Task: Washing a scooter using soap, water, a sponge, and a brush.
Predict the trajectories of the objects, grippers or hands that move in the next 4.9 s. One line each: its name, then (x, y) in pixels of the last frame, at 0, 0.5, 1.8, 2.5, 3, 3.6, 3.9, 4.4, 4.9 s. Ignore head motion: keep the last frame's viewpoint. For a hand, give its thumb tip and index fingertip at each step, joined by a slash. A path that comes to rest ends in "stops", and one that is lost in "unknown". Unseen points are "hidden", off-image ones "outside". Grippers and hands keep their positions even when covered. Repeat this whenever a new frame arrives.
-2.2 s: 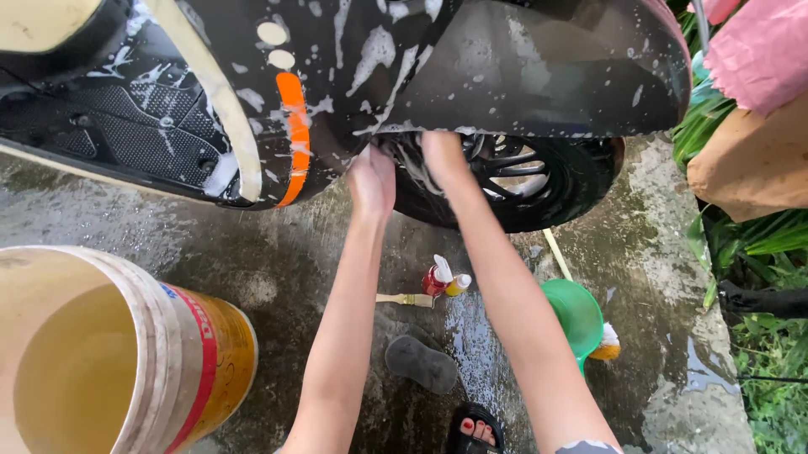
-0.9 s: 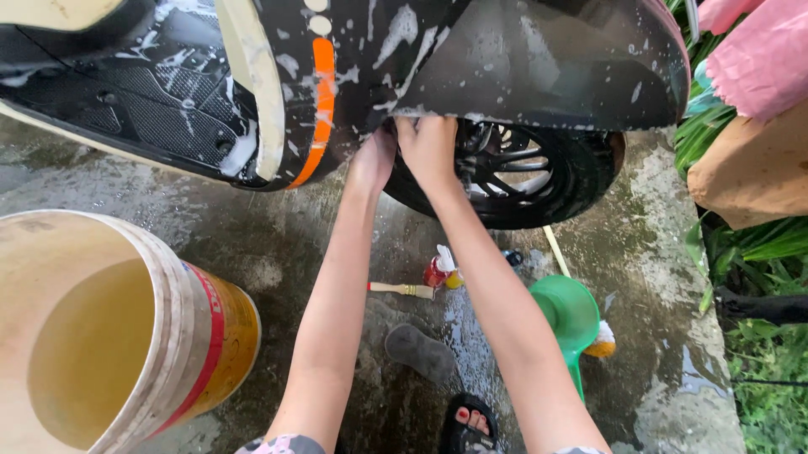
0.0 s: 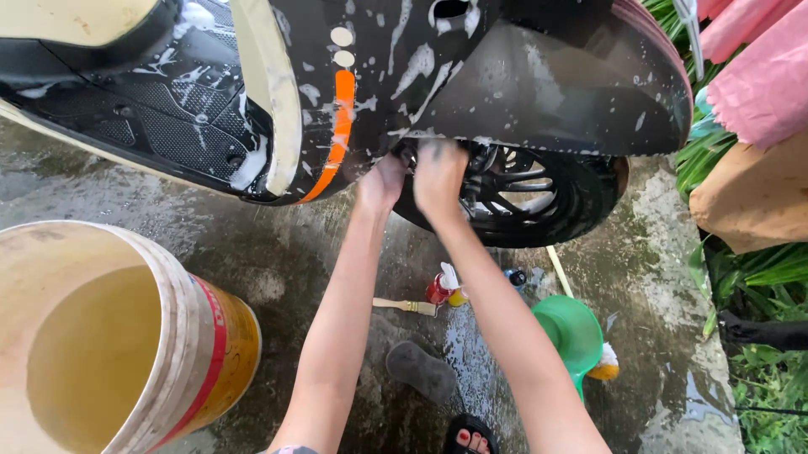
round black sponge: hidden hidden (426, 167) (414, 175) (414, 153) (538, 286) (516, 324) (519, 311) (522, 291)
left hand: (369, 135)/(393, 120) (358, 143)/(391, 125) (388, 147)/(391, 153) (402, 180)/(414, 169) (378, 183)/(383, 172) (393, 194)/(401, 185) (409, 207)/(415, 199) (407, 215)/(413, 204) (480, 238)/(492, 236)
right hand: (425, 145)/(426, 127) (425, 158)/(427, 138) (423, 174)/(444, 150) (435, 177)/(435, 155) (391, 160)/(434, 134) (543, 279)/(550, 278) (518, 328)/(521, 329) (525, 327)/(528, 329) (521, 277)/(520, 267)

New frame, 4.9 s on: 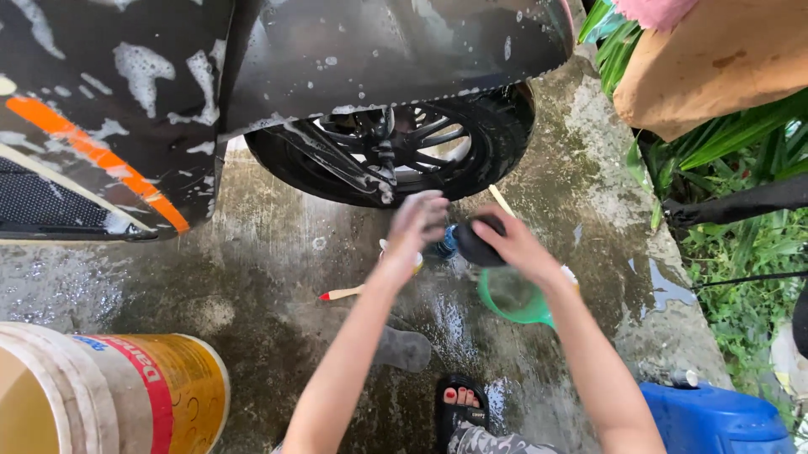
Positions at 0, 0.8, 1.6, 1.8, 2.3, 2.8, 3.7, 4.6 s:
round black sponge: (480, 240) (355, 13) (323, 137) (331, 141) (332, 111) (348, 131) (488, 98) (453, 18)
left hand: (424, 199)/(437, 194) (288, 143)/(307, 132) (315, 143)/(277, 116) (323, 134)/(320, 128) (282, 133)/(287, 120) (293, 150)/(295, 141) (271, 163)/(269, 149) (294, 162)/(291, 152)
right hand: (475, 227)/(473, 217) (297, 85)/(296, 13) (351, 115)/(352, 101) (349, 118)/(341, 101) (343, 117)/(336, 87) (375, 140)/(387, 153) (491, 89)/(502, 81) (462, 15)/outside

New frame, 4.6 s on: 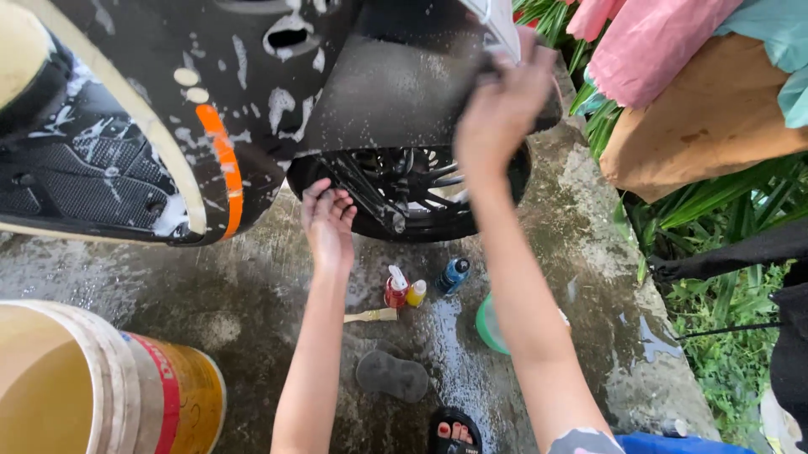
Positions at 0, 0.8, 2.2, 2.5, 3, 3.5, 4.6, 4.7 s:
round black sponge: (486, 82) (451, 73) (435, 60) outside (564, 89) (488, 158) (449, 101) (443, 105)
black scooter front wheel: (410, 187) (410, 187) (410, 187) (410, 187) (410, 187) (410, 187) (393, 160) (394, 157)
left hand: (328, 192)/(327, 183) (323, 194)/(323, 188) (321, 189)/(319, 181) (327, 194)/(326, 188) (323, 198)/(323, 191) (324, 193)/(323, 185) (392, 148)/(359, 146) (401, 142)/(365, 139)
right hand: (494, 80)/(506, 45) (424, 123)/(467, 43) (416, 108)/(429, 77) outside (574, 92)/(569, 86) (488, 182)/(468, 161) (451, 133)/(435, 115) (446, 129)/(435, 114)

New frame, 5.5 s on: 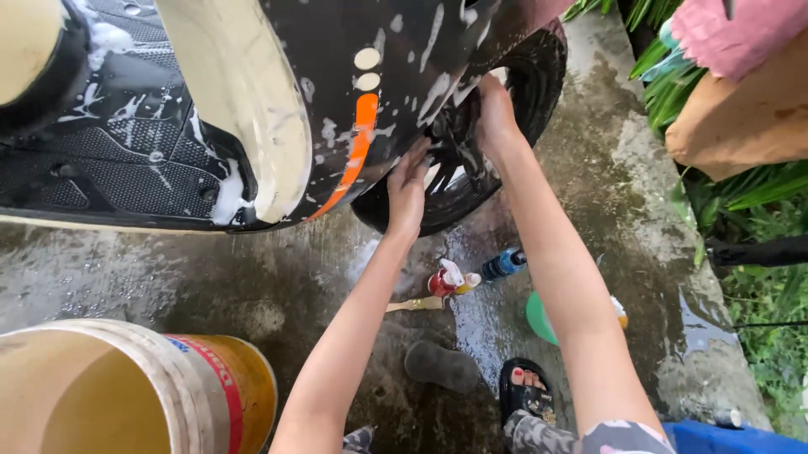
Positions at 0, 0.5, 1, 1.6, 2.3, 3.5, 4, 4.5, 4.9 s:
round black sponge: (461, 101) (457, 113) (441, 119) hidden hidden (427, 145) (426, 149) (424, 164) (473, 105)
left hand: (424, 162)/(425, 142) (416, 128)/(413, 128) (418, 137)/(414, 123) (405, 155)/(398, 137) (388, 134)/(382, 120) (387, 132)/(387, 125) (398, 140)/(394, 134) (423, 188)/(423, 176) (401, 128)/(386, 101)
right hand: (470, 76)/(448, 72) (454, 105)/(446, 99) (449, 97)/(447, 105) (497, 446)/(507, 425) (508, 243)/(485, 269) (427, 164)/(437, 136) (423, 165)/(433, 138) (427, 188)/(433, 144) (472, 102)/(478, 88)

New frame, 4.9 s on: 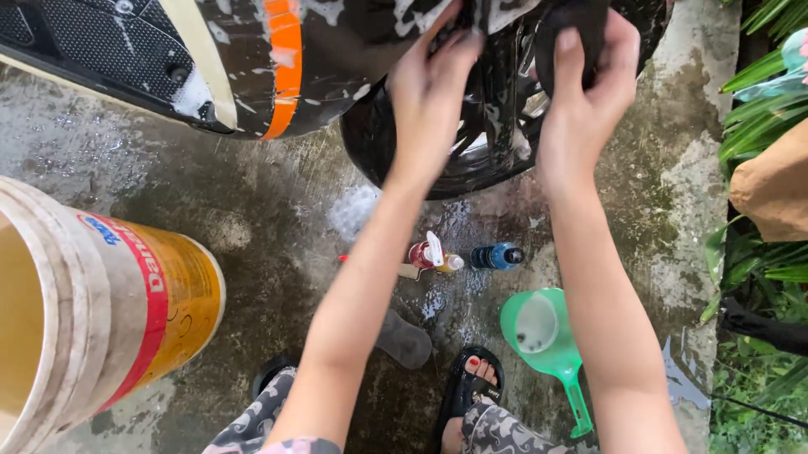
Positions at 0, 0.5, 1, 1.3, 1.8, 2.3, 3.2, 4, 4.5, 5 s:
round black sponge: (568, 40) (532, 53) (526, 58) (523, 56) (522, 51) (554, 34) (479, 155) (467, 230) stops
wooden paintbrush with red tip: (401, 270) (401, 270) (401, 270) (401, 270) (401, 270) (401, 270) (405, 258) (438, 161) (626, 45) (639, 24)
left hand: (468, 45)/(460, 4) (438, 15)/outside (458, 15)/outside (473, 45)/(487, 18) (443, 35)/(450, 7) (413, 48)/(433, 19) (394, 261)/(404, 259) (423, 158)/(428, 147) (443, 20)/outside outside
right hand: (570, 34)/(583, 18) (539, 44)/(529, 36) (537, 49)/(525, 30) (533, 48)/(525, 25) (531, 43)/(517, 28) (552, 34)/(566, 14) (480, 154)/(487, 157) (460, 202)/(451, 127) (597, 27)/(585, 27) (586, 1)/outside

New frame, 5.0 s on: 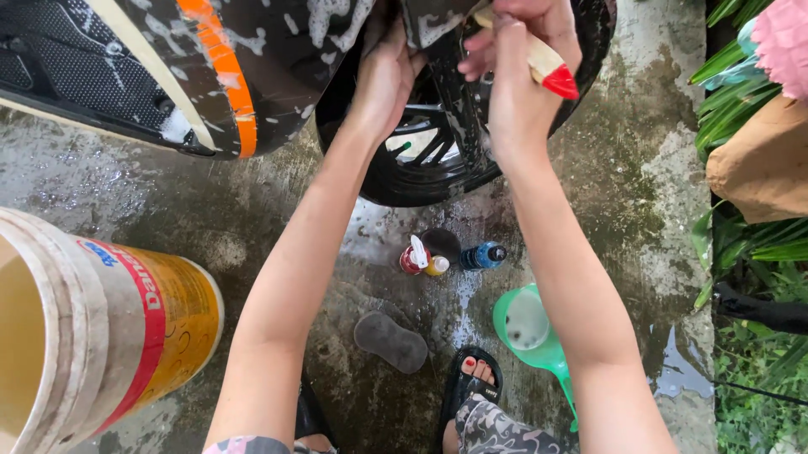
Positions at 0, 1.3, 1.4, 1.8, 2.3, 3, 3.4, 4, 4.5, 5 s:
wooden paintbrush with red tip: (530, 50) (424, 120) (410, 126) (335, 108) hidden hidden hidden hidden (394, 45) (509, 121)
left hand: (398, 19)/outside (433, 111)/(398, 65) (431, 107)/(417, 66) (415, 55)/(416, 37) (402, 50)/(393, 30) (423, 36)/(426, 24) (426, 35)/(420, 19) (409, 42)/(408, 28) (401, 55)/(413, 46) (493, 139)/(488, 101)
right hand: (516, 20)/(505, 17) (440, 126)/(457, 123) (420, 134)/(444, 119) (495, 87)/(513, 63) (492, 86)/(496, 64) (446, 88)/(464, 34) (448, 95)/(461, 46) (452, 95)/(459, 60) (455, 91)/(461, 52) (505, 115)/(504, 113)

